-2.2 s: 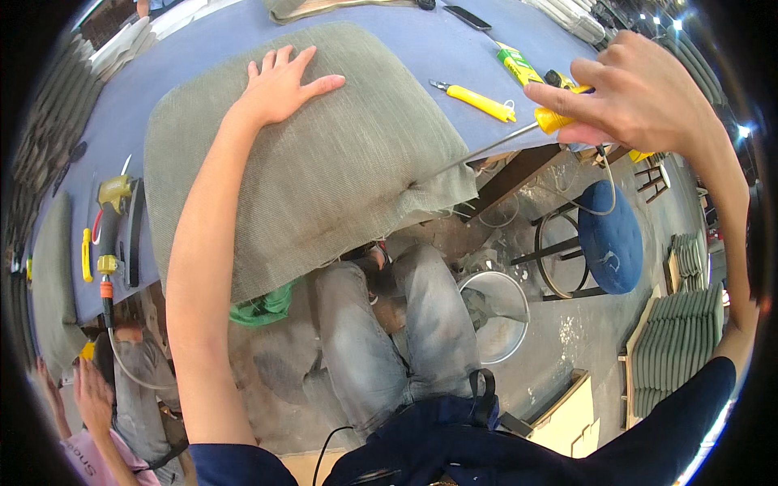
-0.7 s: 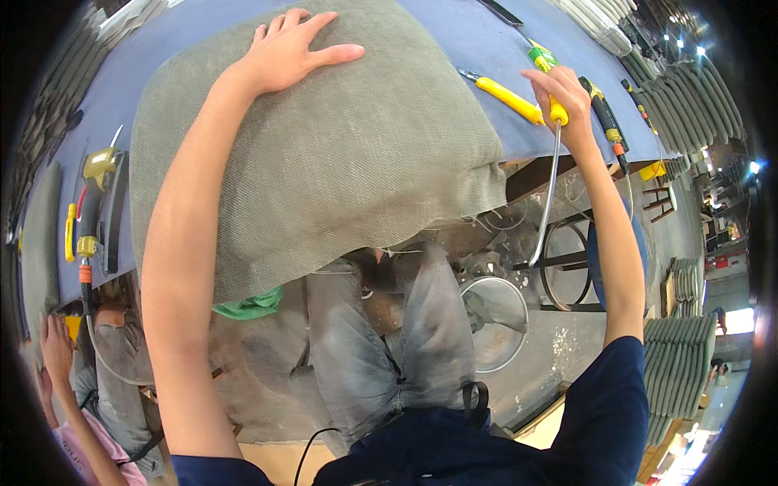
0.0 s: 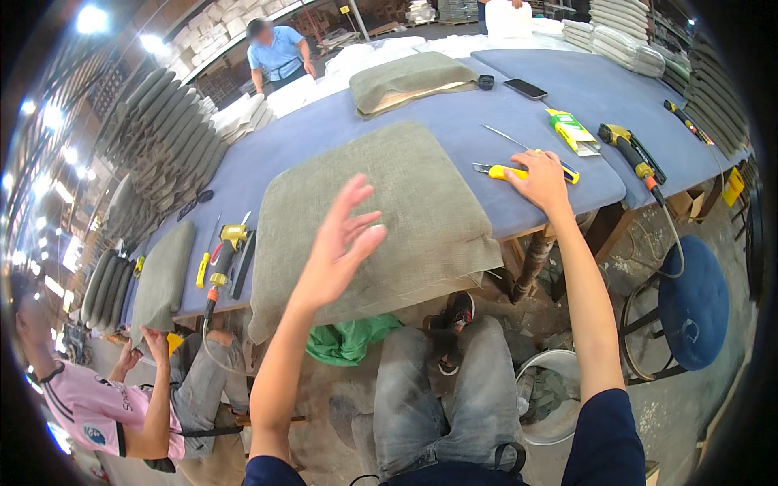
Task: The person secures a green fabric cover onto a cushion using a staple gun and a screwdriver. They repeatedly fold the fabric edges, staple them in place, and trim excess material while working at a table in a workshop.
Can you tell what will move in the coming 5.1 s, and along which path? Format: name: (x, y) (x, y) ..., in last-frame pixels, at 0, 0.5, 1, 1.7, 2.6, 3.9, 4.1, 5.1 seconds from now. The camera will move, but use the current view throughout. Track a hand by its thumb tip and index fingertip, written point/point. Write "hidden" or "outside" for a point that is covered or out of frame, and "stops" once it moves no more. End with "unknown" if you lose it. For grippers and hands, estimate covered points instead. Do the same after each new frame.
left hand: (380, 234)/(358, 178) (183, 411)/(47, 291) (197, 375)/(118, 301) (344, 348)/(359, 352) (394, 351)/(396, 369) (419, 375)/(411, 397) (429, 388)/(424, 399) (362, 386)/(360, 382)
right hand: (510, 173)/(516, 162) (508, 173)/(514, 162) (518, 172)/(522, 162) (521, 168)/(528, 161) (519, 168)/(527, 161) (517, 199)/(516, 182) (421, 401)/(415, 368) (352, 400)/(330, 384)

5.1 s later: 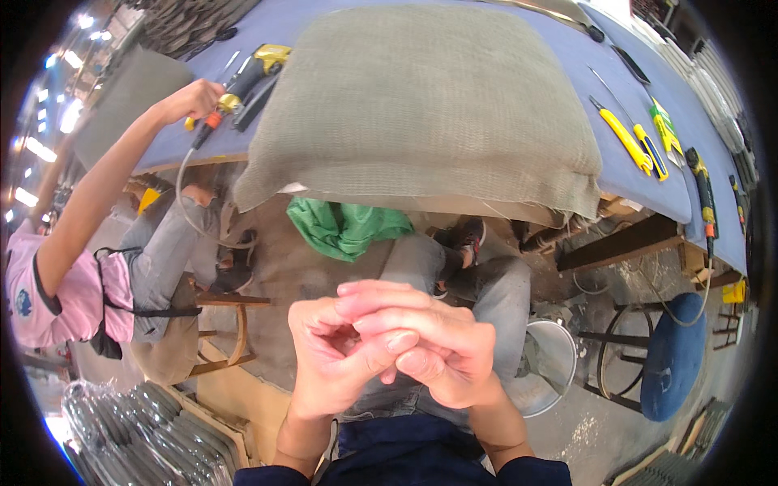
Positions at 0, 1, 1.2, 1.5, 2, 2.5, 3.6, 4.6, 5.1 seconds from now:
green fabric-covered cushion: (423, 109) (423, 109) (423, 109) (423, 109) (422, 95) (422, 104) (474, 121) (482, 98) (491, 101)
left hand: (405, 334)/(403, 325) (174, 218)/(194, 226) (170, 203)/(193, 210) (247, 184)/(262, 222) (294, 105)/(276, 92) (289, 124)/(273, 105) (311, 125)/(296, 93) (572, 209)/(600, 173) (595, 149)/(597, 123)
right hand: (391, 360)/(357, 322) (167, 259)/(135, 242) (168, 235)/(137, 228) (234, 230)/(205, 193) (572, 114)/(575, 99) (575, 129)/(582, 113) (614, 195)/(617, 183) (545, 214)/(550, 199) (543, 190)/(546, 173)

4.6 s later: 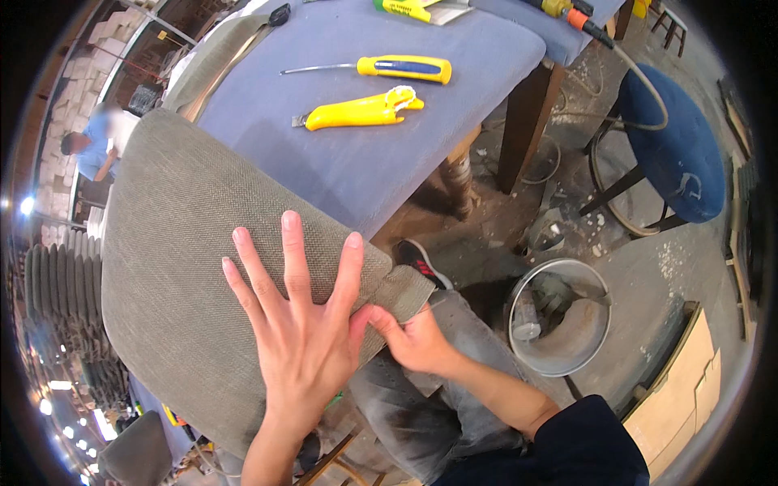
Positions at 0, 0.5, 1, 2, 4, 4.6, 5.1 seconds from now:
green fabric-covered cushion: (237, 273) (245, 259) (237, 253) (200, 332) (231, 281) (238, 280) (240, 285)
left hand: (365, 306)/(344, 237) (288, 267)/(279, 202) (322, 295)/(308, 226) (351, 291)/(312, 229) (347, 273)/(302, 206) (341, 281)/(290, 216) (316, 300)/(274, 226)
right hand: (365, 314)/(358, 288) (335, 306)/(335, 265) (346, 312)/(352, 304) (480, 40)/(475, 11) (378, 258)/(380, 244) (377, 257)/(391, 243) (404, 265)/(405, 269)

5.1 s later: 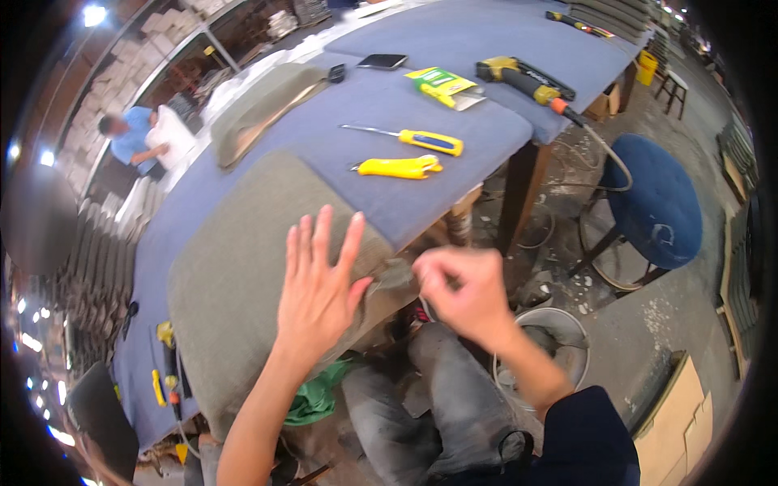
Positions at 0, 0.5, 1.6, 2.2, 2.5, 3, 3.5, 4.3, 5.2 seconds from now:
yellow and black pneumatic staple gun: (523, 80) (543, 85) (434, 318) (454, 327) (453, 369) (441, 372) (436, 371) (430, 297) (442, 345)
left hand: (363, 284)/(357, 220) (381, 277)/(372, 212) (376, 271)/(381, 212) (374, 279)/(359, 213) (353, 312)/(335, 266) (337, 317)/(319, 286) (301, 253)/(295, 232) (329, 182)/(306, 167) (201, 181)/(224, 170)
right hand: (432, 263)/(432, 268) (529, 93)/(538, 74) (418, 320)/(427, 310) (433, 336)/(442, 324) (451, 361)/(455, 344) (442, 374)/(437, 351) (439, 379)/(429, 353) (417, 305)/(427, 298) (437, 354)/(441, 327)

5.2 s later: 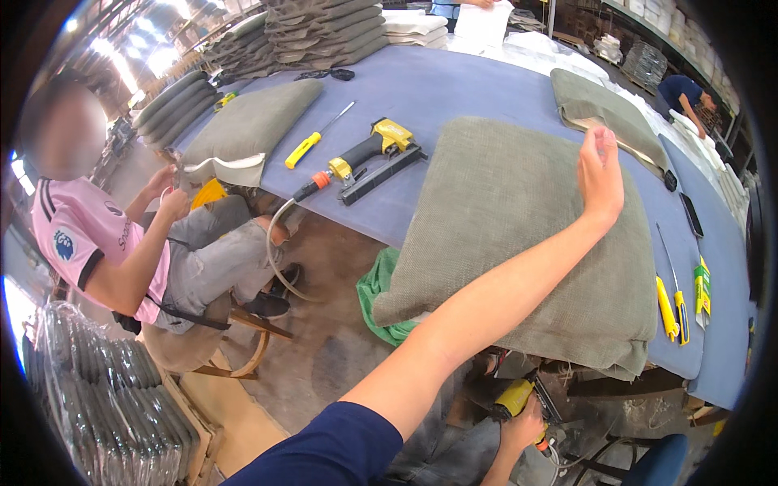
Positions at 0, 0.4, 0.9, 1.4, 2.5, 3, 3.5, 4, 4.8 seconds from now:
left hand: (603, 131)/(613, 146) (589, 124)/(611, 160) (595, 151)/(609, 160) (582, 124)/(593, 122) (591, 145)/(577, 132) (571, 116)/(554, 125) (560, 120)/(579, 155) (585, 125)/(594, 166) (607, 139)/(604, 176)

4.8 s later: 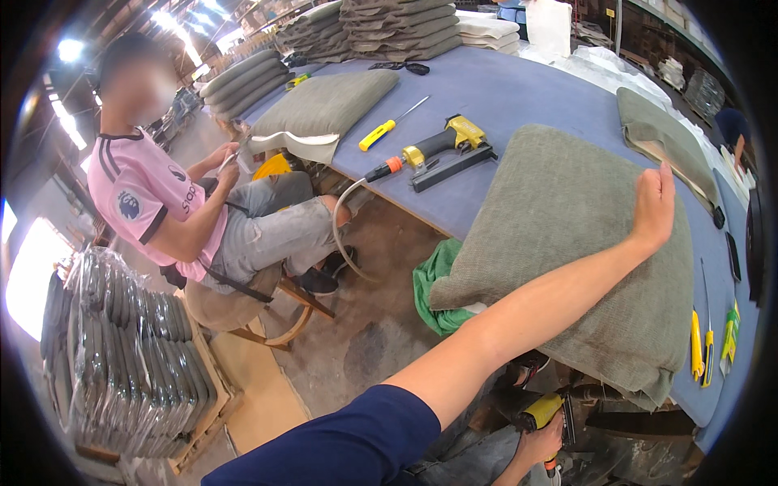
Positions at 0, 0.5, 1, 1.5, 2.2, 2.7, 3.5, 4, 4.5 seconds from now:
yellow and black pneumatic staple gun: (550, 419) (550, 421) (552, 418) (549, 421) (545, 420) (548, 424) (543, 414) (592, 445) (612, 417)
left hand: (661, 160)/(656, 197) (666, 166)/(659, 200) (678, 257)/(673, 228) (676, 264)/(673, 229) (667, 258)/(665, 223) (663, 256)/(662, 221) (666, 269)/(665, 232) (675, 279)/(673, 241) (660, 350)/(683, 321)
right hand: (536, 426)/(561, 410) (533, 428)/(561, 412) (535, 428)/(564, 407) (530, 425)/(559, 410) (521, 421)/(550, 407) (532, 419)/(560, 410) (526, 414)/(552, 400) (586, 429)/(602, 426) (607, 402)/(618, 400)

